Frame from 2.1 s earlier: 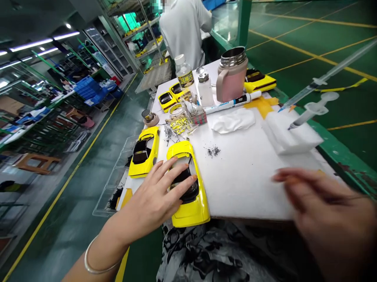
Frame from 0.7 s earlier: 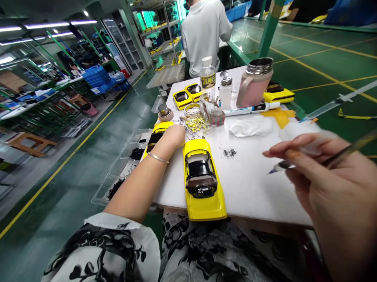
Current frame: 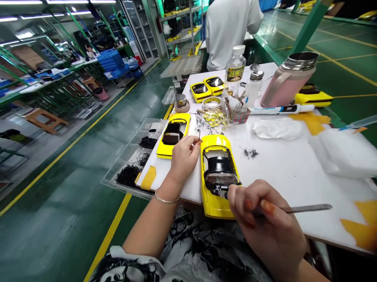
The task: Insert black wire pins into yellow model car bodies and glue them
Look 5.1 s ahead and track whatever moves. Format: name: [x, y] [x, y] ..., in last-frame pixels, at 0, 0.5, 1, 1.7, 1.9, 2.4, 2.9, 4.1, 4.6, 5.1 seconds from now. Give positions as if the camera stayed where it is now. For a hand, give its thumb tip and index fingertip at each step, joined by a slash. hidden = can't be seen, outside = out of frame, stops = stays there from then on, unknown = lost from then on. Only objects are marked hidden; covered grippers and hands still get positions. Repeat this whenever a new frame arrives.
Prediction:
glue syringe with purple needle: [250, 205] [241, 206] [270, 205] [280, 200] [270, 200] [286, 173] [285, 177] outside stops
metal tweezers: [292, 210] [281, 208] [318, 201] [326, 196] [301, 200] [331, 167] [329, 168] hidden [271, 243] [256, 212]
black wire pin: [200, 136] [199, 139] [199, 140] [200, 140] [200, 140] [200, 141] [201, 142] [220, 195] [227, 216] [226, 195]
left hand: [197, 142]/[200, 143] [198, 145]/[201, 147] [199, 146]/[201, 147] [200, 146]/[202, 148] [200, 146]/[201, 148] [202, 147]/[202, 149] [202, 147]/[203, 149] [204, 195]/[216, 192] [216, 217]/[220, 218] [197, 181]/[198, 177]
right hand: [262, 199]/[253, 215] [252, 197]/[246, 214] [283, 189]/[276, 208] [291, 184]/[283, 202] [267, 193]/[259, 212] [310, 159]/[298, 174] [309, 163]/[296, 178] unknown

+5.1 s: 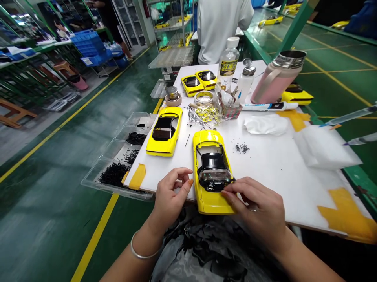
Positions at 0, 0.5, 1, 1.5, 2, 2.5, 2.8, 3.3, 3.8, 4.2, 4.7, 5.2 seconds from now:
metal tweezers: [250, 207] [249, 209] [246, 215] [263, 212] [316, 217] [260, 225] [260, 228] [277, 219] [273, 207] [304, 191] [309, 167] [284, 156]
left hand: [191, 179]/[192, 174] [200, 182]/[193, 163] [205, 181]/[195, 156] [205, 183]/[198, 153] [205, 182]/[198, 153] [204, 183]/[198, 153] [204, 184]/[198, 153] [204, 184]/[197, 153] [207, 184]/[197, 153] [202, 180]/[191, 152] [208, 178]/[195, 153] [202, 174]/[193, 155]
right hand: [226, 189]/[226, 194] [228, 189]/[225, 193] [232, 190]/[224, 192] [240, 189]/[236, 184] [311, 206]/[261, 190] [249, 209]/[232, 205] [245, 210]/[233, 206] [254, 205]/[244, 203] [250, 194]/[241, 196] [270, 184]/[266, 184] [273, 165]/[269, 163] [262, 155]/[259, 154]

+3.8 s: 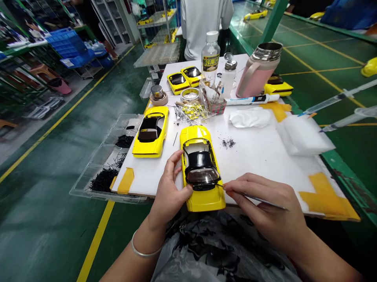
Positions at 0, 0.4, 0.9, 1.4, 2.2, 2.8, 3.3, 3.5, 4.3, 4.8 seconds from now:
metal tweezers: [253, 198] [281, 180] [287, 156] [266, 148] [269, 148] [316, 163] [303, 165] [303, 165] [248, 190] [246, 190]
left hand: [194, 182]/[184, 152] [188, 179]/[177, 151] [194, 176]/[182, 152] [188, 172]/[179, 154] [187, 170]/[180, 154] [188, 172]/[180, 154] stops
right hand: [233, 188]/[224, 191] [252, 176]/[248, 177] [255, 157]/[252, 156] [246, 148]/[243, 148] [249, 148]/[247, 148] [282, 160]/[280, 159] [279, 162]/[274, 161] [279, 162]/[274, 161] [235, 174]/[225, 174] [233, 175]/[222, 174]

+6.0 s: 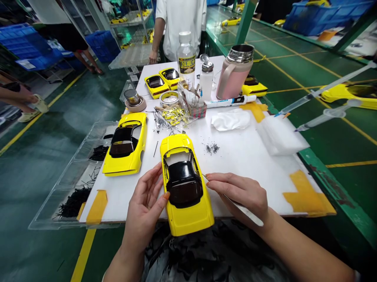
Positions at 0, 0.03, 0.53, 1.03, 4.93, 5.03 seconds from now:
yellow model car body: [184, 183] [184, 183] [184, 182] [184, 182] [217, 171] [217, 171]
metal tweezers: [235, 203] [235, 203] [233, 207] [227, 178] outside [367, 139]
left hand: [167, 191]/[158, 168] [167, 191]/[158, 168] [168, 191]/[157, 168] [167, 191]/[157, 168] [176, 135]/[173, 136] [171, 136]/[174, 140]
right hand: [220, 189]/[206, 187] [219, 189]/[207, 187] [219, 192]/[206, 189] [212, 174]/[204, 172] [337, 135]/[359, 113] [311, 132]/[331, 112]

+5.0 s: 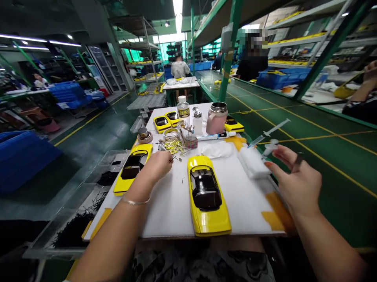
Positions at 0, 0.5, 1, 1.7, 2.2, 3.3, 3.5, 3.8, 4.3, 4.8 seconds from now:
glue syringe with purple needle: [269, 150] [284, 146] [284, 148] [279, 198] [236, 212] [256, 205] [257, 205] [255, 204] [249, 204] [260, 185]
metal tweezers: [296, 164] [281, 151] [290, 155] [298, 193] [263, 213] [280, 198] [280, 198] [277, 198] [263, 194] [280, 178]
left hand: [170, 162]/[172, 165] [200, 200]/[204, 204] [210, 206]/[224, 195] [208, 193]/[213, 175] [189, 171]/[188, 170] [189, 171]/[182, 163] stops
right hand: [264, 160]/[274, 147] [270, 147]/[270, 147] [268, 152]/[285, 132] [292, 182]/[280, 203] [240, 205]/[236, 218] [264, 192]/[262, 203] [263, 191]/[261, 203] [261, 188]/[259, 202] [243, 193]/[242, 210] [265, 171]/[264, 185]

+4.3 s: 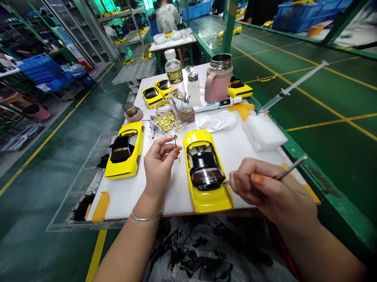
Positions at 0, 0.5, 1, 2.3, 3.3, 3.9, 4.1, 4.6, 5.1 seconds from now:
glue syringe with purple needle: [259, 186] [273, 161] [266, 162] [294, 121] stops
metal tweezers: [282, 175] [308, 150] [293, 151] outside [247, 200] [238, 201] [239, 199] [237, 202] [246, 211]
black wire pin: [176, 146] [177, 146] [177, 147] [205, 200] [218, 188] hidden hidden hidden hidden
left hand: [181, 148]/[173, 140] [180, 149]/[174, 140] [181, 149]/[173, 140] [193, 202]/[200, 202] [178, 181]/[178, 170] [195, 184]/[185, 160] [195, 187]/[189, 155] [196, 187]/[189, 157] [199, 183]/[191, 157]
right hand: [252, 174]/[248, 194] [286, 141]/[281, 160] [273, 145]/[269, 161] [296, 148]/[290, 142] [224, 185]/[222, 189] [222, 186]/[220, 187] [224, 184]/[222, 184] [225, 187]/[220, 185] [236, 188]/[224, 185]

